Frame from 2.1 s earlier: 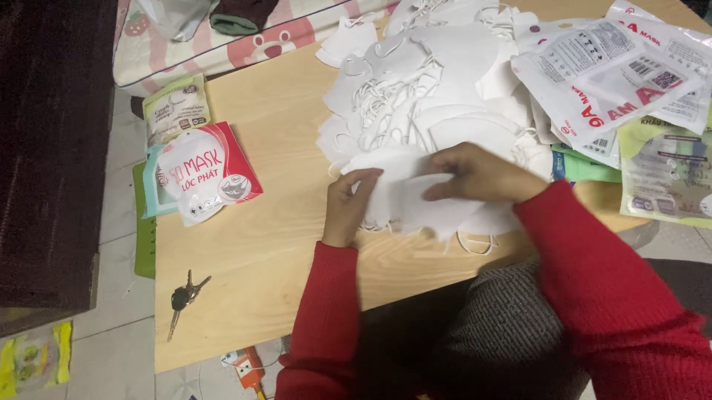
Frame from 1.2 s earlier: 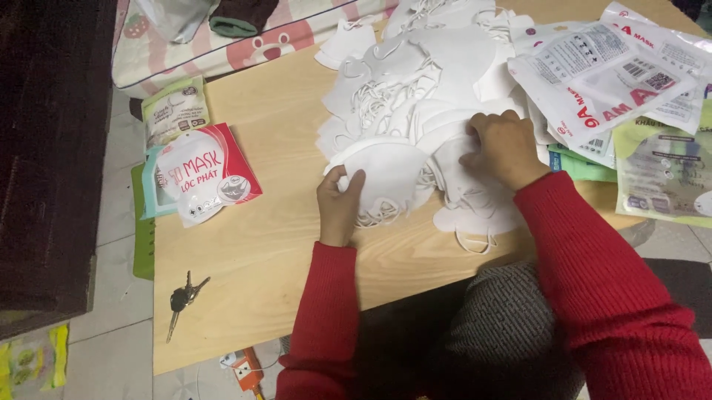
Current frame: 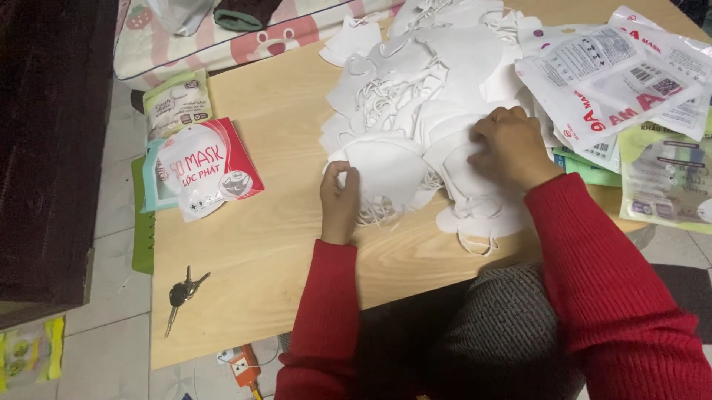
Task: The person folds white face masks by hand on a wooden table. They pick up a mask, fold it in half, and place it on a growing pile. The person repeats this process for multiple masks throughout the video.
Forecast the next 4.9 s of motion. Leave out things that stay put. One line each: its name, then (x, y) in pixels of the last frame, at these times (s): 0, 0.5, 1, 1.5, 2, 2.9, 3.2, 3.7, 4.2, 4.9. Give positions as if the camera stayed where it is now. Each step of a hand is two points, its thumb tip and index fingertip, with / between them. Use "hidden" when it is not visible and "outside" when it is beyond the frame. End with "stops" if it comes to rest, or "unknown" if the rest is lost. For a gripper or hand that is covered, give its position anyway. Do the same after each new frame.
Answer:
white face mask: (472, 172) (424, 199) (393, 178) (381, 170) hidden hidden hidden hidden hidden hidden
white face mask: hidden hidden hidden (467, 189) (398, 182) hidden hidden hidden hidden hidden
white face mask: hidden hidden hidden hidden hidden hidden (455, 150) (456, 154) (447, 156) (372, 162)
left hand: (352, 171)/(353, 167) (356, 169)/(355, 150) (372, 176)/(359, 139) (358, 173)/(363, 164) (373, 177)/(370, 173) (342, 157)/(354, 150) (351, 165)/(345, 159) (356, 164)/(352, 160) (355, 171)/(355, 168) (349, 163)/(330, 149)
right hand: (477, 158)/(477, 139) (428, 180)/(431, 172) (416, 170)/(419, 154) (469, 172)/(465, 166) (431, 154)/(432, 138) (393, 154)/(397, 144) (455, 150)/(457, 127) (467, 153)/(471, 133) (451, 151)/(450, 130) (446, 173)/(465, 144)

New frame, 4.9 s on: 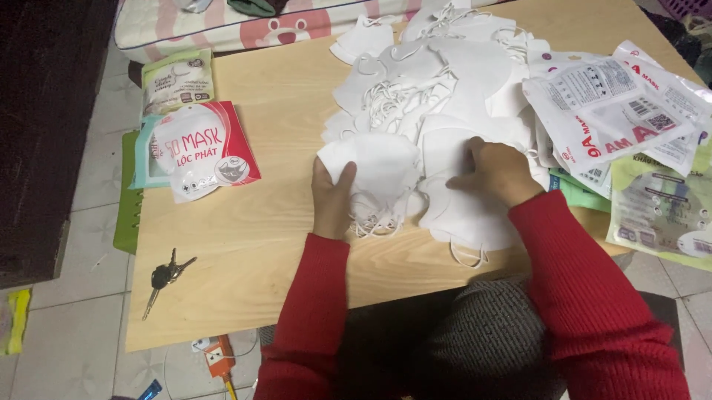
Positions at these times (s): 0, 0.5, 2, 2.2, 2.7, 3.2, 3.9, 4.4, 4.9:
white face mask: (458, 202) (414, 199) (389, 180) (388, 180) hidden hidden hidden hidden hidden
white face mask: hidden hidden (451, 161) (454, 159) (395, 186) hidden hidden hidden hidden
white face mask: hidden hidden hidden hidden hidden (410, 168) (395, 184) (388, 186) hidden
white face mask: hidden hidden hidden hidden hidden hidden (452, 145) (445, 123) (394, 185)
left hand: (356, 163)/(337, 147) (389, 181)/(392, 168) (363, 175)/(369, 161) (361, 173)/(366, 161) (367, 163)/(378, 167) (355, 162)/(366, 168) (370, 174)/(374, 162) (346, 152)/(362, 159) (366, 170)/(366, 168)
right hand: (449, 183)/(470, 157) (414, 193)/(407, 184) (473, 153)/(475, 137) (473, 137)/(473, 125) (411, 156)/(412, 152) (435, 145)/(436, 136) (474, 135)/(476, 126) (481, 109)/(484, 108) (445, 152)/(451, 133)

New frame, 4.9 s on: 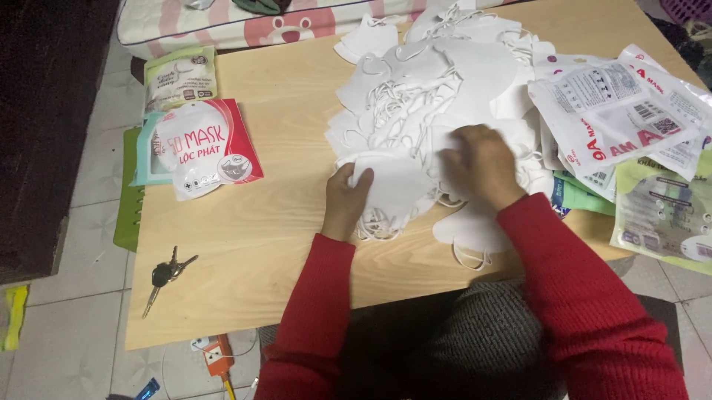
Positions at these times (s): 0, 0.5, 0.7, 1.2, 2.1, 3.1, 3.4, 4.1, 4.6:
white face mask: hidden (463, 138) (443, 147) (401, 188) hidden hidden hidden hidden hidden
white face mask: hidden hidden hidden (453, 153) (404, 201) (400, 208) hidden hidden hidden
white face mask: hidden hidden hidden hidden hidden (436, 158) (404, 193) (402, 192) hidden
white face mask: hidden hidden hidden hidden hidden hidden hidden (469, 125) (404, 191)
left hand: (369, 170)/(368, 168) (363, 169)/(357, 166) (360, 165)/(359, 160) (371, 173)/(370, 149) (383, 170)/(382, 165) (369, 154)/(381, 164) (381, 172)/(379, 170) (371, 173)/(371, 153) (380, 172)/(378, 171)
right hand: (449, 153)/(455, 134) (486, 121)/(497, 119) (468, 130)/(476, 123) (463, 156)/(466, 134) (405, 174)/(406, 160) (463, 142)/(465, 130) (435, 156)/(433, 146) (489, 122)/(501, 114) (449, 150)/(450, 136)

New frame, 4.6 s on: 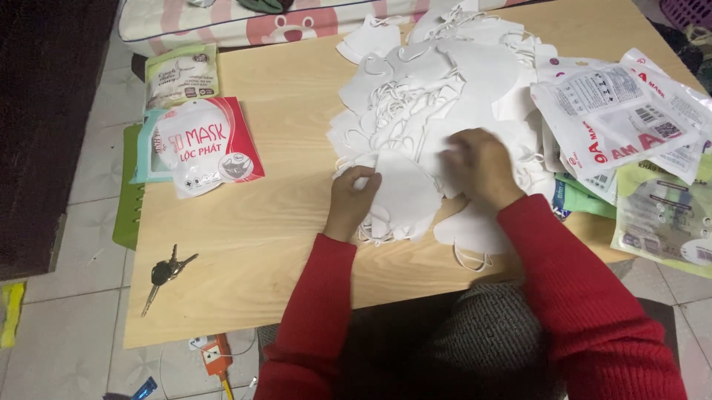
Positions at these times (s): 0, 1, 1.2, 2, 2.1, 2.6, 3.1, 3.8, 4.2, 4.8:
white face mask: hidden hidden hidden (456, 155) (456, 154) (404, 189) (405, 186) hidden hidden hidden
white face mask: hidden hidden hidden hidden hidden hidden (472, 125) (396, 184) (388, 171) (375, 165)
left hand: (380, 173)/(378, 171) (386, 168)/(377, 166) (379, 172)/(375, 173) (380, 179)/(373, 154) (377, 180)/(382, 165) (382, 172)/(378, 169) (374, 170)/(374, 170) (388, 172)/(369, 148) (365, 166)/(355, 149) (342, 157)/(339, 153)
right hand: (449, 152)/(450, 137) (423, 176)/(421, 171) (459, 156)/(460, 140) (466, 162)/(474, 148) (477, 145)/(479, 139) (414, 174)/(417, 164) (498, 112)/(502, 110) (414, 171)/(412, 168) (423, 150)/(425, 153) (392, 196)/(415, 157)

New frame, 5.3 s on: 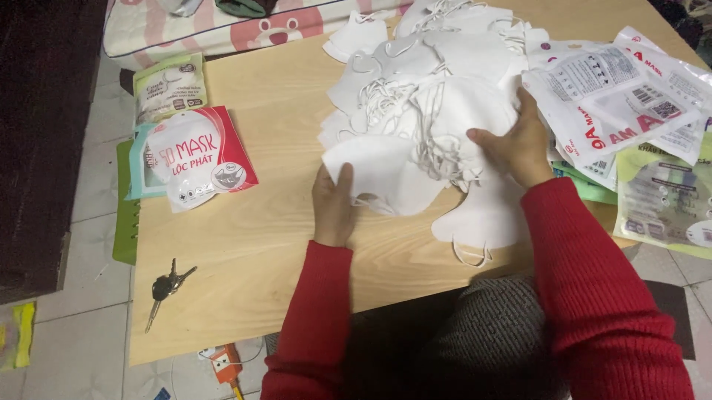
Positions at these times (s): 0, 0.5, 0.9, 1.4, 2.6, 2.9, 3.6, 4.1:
white face mask: (376, 170) (391, 180) (391, 180) hidden hidden hidden hidden hidden
white face mask: hidden hidden (469, 119) (389, 182) hidden hidden hidden hidden
white face mask: hidden hidden hidden (483, 129) (391, 183) (396, 186) (396, 183) (386, 176)
white face mask: hidden hidden hidden hidden (483, 133) (483, 133) (468, 135) (459, 141)
left hand: (350, 162)/(343, 151) (358, 174)/(364, 156) (360, 172)/(362, 156) (368, 170)/(371, 167) (361, 162)/(373, 162) (373, 171)/(381, 170) (369, 176)/(348, 143) (358, 167)/(363, 157)
right hand: (471, 131)/(524, 91) (486, 130)/(509, 87) (487, 122)/(495, 108) (394, 179)/(395, 164) (404, 162)/(402, 159) (407, 153)/(403, 143) (462, 130)/(478, 104) (464, 127)/(477, 120)

